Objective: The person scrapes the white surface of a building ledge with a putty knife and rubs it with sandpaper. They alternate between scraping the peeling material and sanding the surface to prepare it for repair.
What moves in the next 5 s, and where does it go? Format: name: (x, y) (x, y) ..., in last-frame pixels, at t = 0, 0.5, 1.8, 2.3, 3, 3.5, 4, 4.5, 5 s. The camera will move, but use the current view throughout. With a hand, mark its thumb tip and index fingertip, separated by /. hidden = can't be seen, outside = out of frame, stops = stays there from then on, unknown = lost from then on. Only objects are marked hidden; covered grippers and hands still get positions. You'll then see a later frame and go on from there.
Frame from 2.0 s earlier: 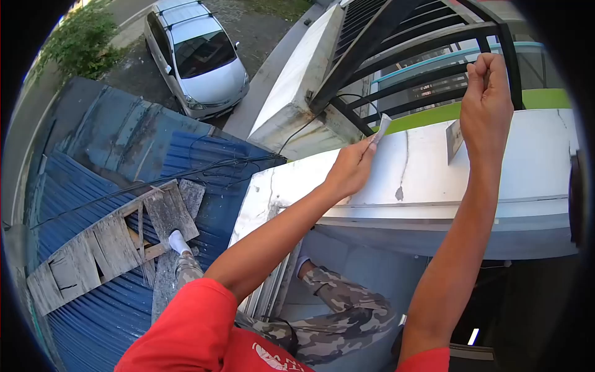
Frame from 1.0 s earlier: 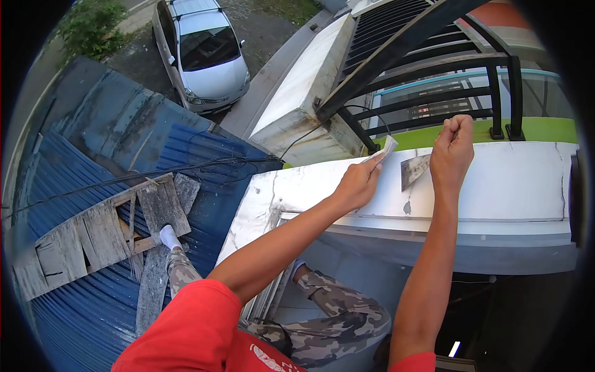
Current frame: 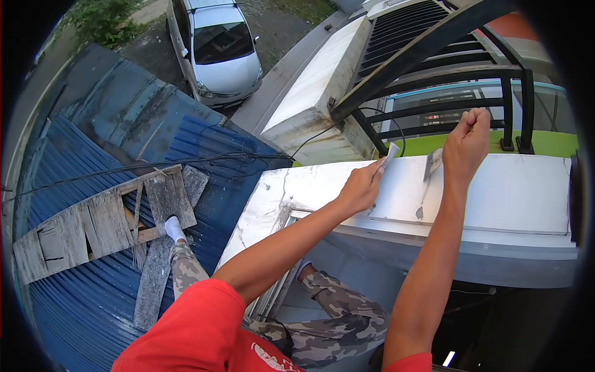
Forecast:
putty knife with wooden handle: (438, 158) (458, 211) (515, 233) (519, 236) (522, 241) (525, 244) (523, 241) (523, 239) (505, 242)
folded piece of sandpaper: (390, 154) (370, 164) (420, 166) (425, 165) (537, 165) (540, 165) (535, 164) (545, 152) (517, 149)
left hand: (382, 168)/(384, 160) (364, 179)/(368, 165) (409, 185)/(413, 165) (414, 186)/(421, 168) (519, 170)/(529, 162) (518, 169)/(530, 163) (519, 170)/(531, 163) (539, 161)/(534, 166) (511, 158)/(501, 155)
right hand: (465, 113)/(467, 118) (488, 207)/(493, 204) (532, 254)/(541, 265) (532, 253)/(537, 261) (532, 254)/(536, 264) (532, 260)/(537, 267) (532, 260)/(537, 268) (531, 257)/(535, 268) (524, 249)/(531, 256)

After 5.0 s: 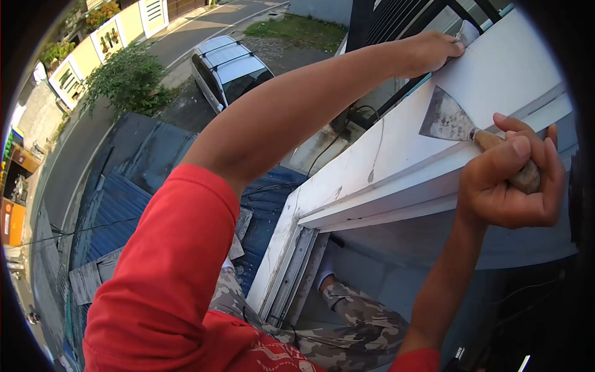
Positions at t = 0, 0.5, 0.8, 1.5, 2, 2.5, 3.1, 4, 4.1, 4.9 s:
putty knife with wooden handle: (471, 133) (468, 130) (467, 126) (457, 128) (458, 130) hidden hidden (479, 131) (482, 127) (469, 121)
folded piece of sandpaper: (466, 35) (467, 34) (452, 34) hidden hidden hidden hidden (463, 36) (471, 29) (459, 33)
left hand: (462, 47)/(461, 59) (464, 51)/(465, 59) (467, 58)/(473, 52) (472, 54)/(476, 47) (461, 48)/(463, 46) (472, 67)/(482, 75) (474, 71)/(483, 77) (463, 46)/(466, 52) (463, 44)/(464, 46) (474, 61)/(478, 48)
right hand: (522, 126)/(545, 130) (531, 136)/(567, 146) unknown

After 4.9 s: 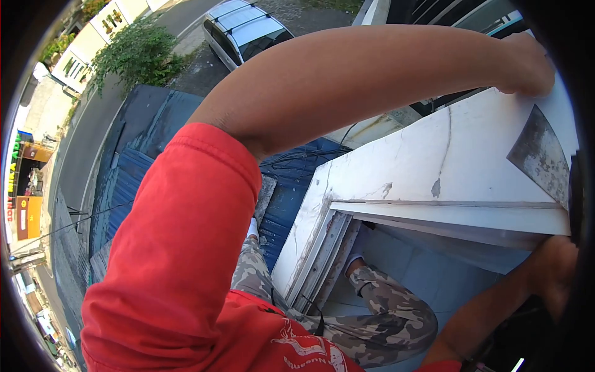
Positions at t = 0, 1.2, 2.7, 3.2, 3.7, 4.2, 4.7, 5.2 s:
putty knife with wooden handle: (558, 186) (561, 178) hidden hidden hidden (573, 193) hidden hidden

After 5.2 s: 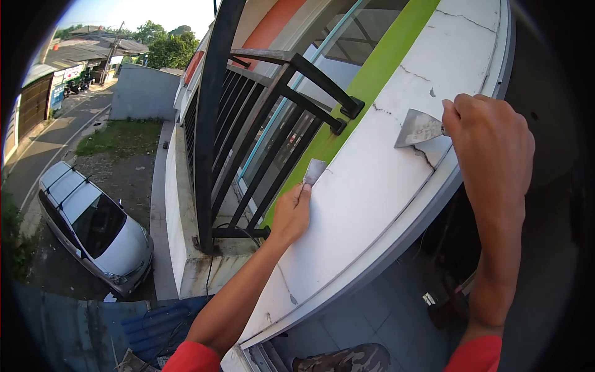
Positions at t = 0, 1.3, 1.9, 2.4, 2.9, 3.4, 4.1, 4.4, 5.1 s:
putty knife with wooden handle: (437, 128) (378, 114) (466, 102) (470, 106) (448, 107) (443, 97) (477, 63) (475, 62) (467, 59)
folded piece of sandpaper: (313, 172) (312, 172) (387, 108) (398, 92) (390, 110) (399, 106) (400, 83) (399, 82) (394, 79)
left hand: (306, 185)/(309, 196) (308, 186)/(309, 195) (378, 131)/(381, 108) (382, 124)/(390, 102) (384, 137)/(386, 114) (412, 130)/(407, 107) (398, 103)/(395, 105) (393, 104)/(388, 111) (392, 100)/(388, 104)
right hand: (447, 106)/(458, 124) (395, 87)/(410, 99) (485, 97)/(490, 96) (486, 110)/(497, 106) (460, 77)/(475, 65) (452, 63)/(462, 58) (489, 37)/(490, 37) (478, 31)/(485, 36) (481, 31)/(490, 39)

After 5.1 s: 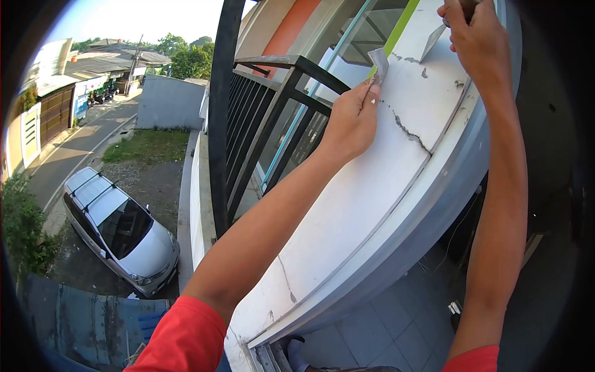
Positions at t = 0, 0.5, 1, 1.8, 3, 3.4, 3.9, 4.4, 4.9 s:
putty knife with wooden handle: (443, 26) (439, 23) (426, 29) (436, 22) (483, 54) (473, 58) (471, 49) (467, 52) (493, 45)
folded piece of sandpaper: (378, 65) (378, 64) (370, 63) (356, 75) (404, 79) (391, 92) (337, 117) stops
left hand: (377, 87)/(378, 93) (375, 86)/(374, 99) (369, 83)/(372, 95) (353, 86)/(359, 102) (400, 104)/(403, 84) (384, 119)/(389, 97) (345, 117)/(347, 133) stops
right hand: outside outside outside/(443, 5) outside (511, 29)/(512, 33) (498, 30)/(498, 32) (491, 10)/(490, 9) (473, 9)/(470, 6) (490, 8)/(487, 3)

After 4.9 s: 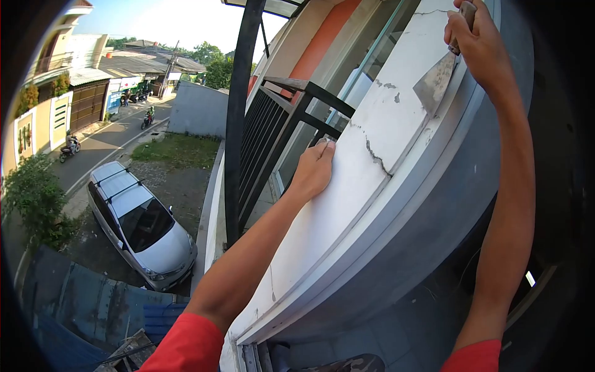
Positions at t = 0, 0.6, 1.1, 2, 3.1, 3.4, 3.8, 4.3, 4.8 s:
putty knife with wooden handle: (451, 57) (439, 59) (431, 71) (416, 92) (392, 87) (383, 89) (349, 131) (362, 79) (524, 176)
folded piece of sandpaper: (325, 141) (372, 148) (364, 176) (315, 175) (333, 171) (325, 166) (308, 162) stops
left hand: (330, 143)/(331, 157) (362, 183)/(371, 160) (348, 210)/(362, 181) (306, 199)/(311, 200) (325, 200)/(333, 177) (315, 189)/(319, 170) (308, 179)/(315, 190) (306, 177)/(313, 192) (308, 175)/(310, 196)
right hand: (442, 15)/(441, 10) (436, 16)/(439, 17) (444, 26)/(444, 24) (407, 48)/(412, 34) (387, 39)/(392, 27) (372, 47)/(375, 34) (341, 89)/(346, 73) (344, 37)/(349, 25) (556, 144)/(551, 131)

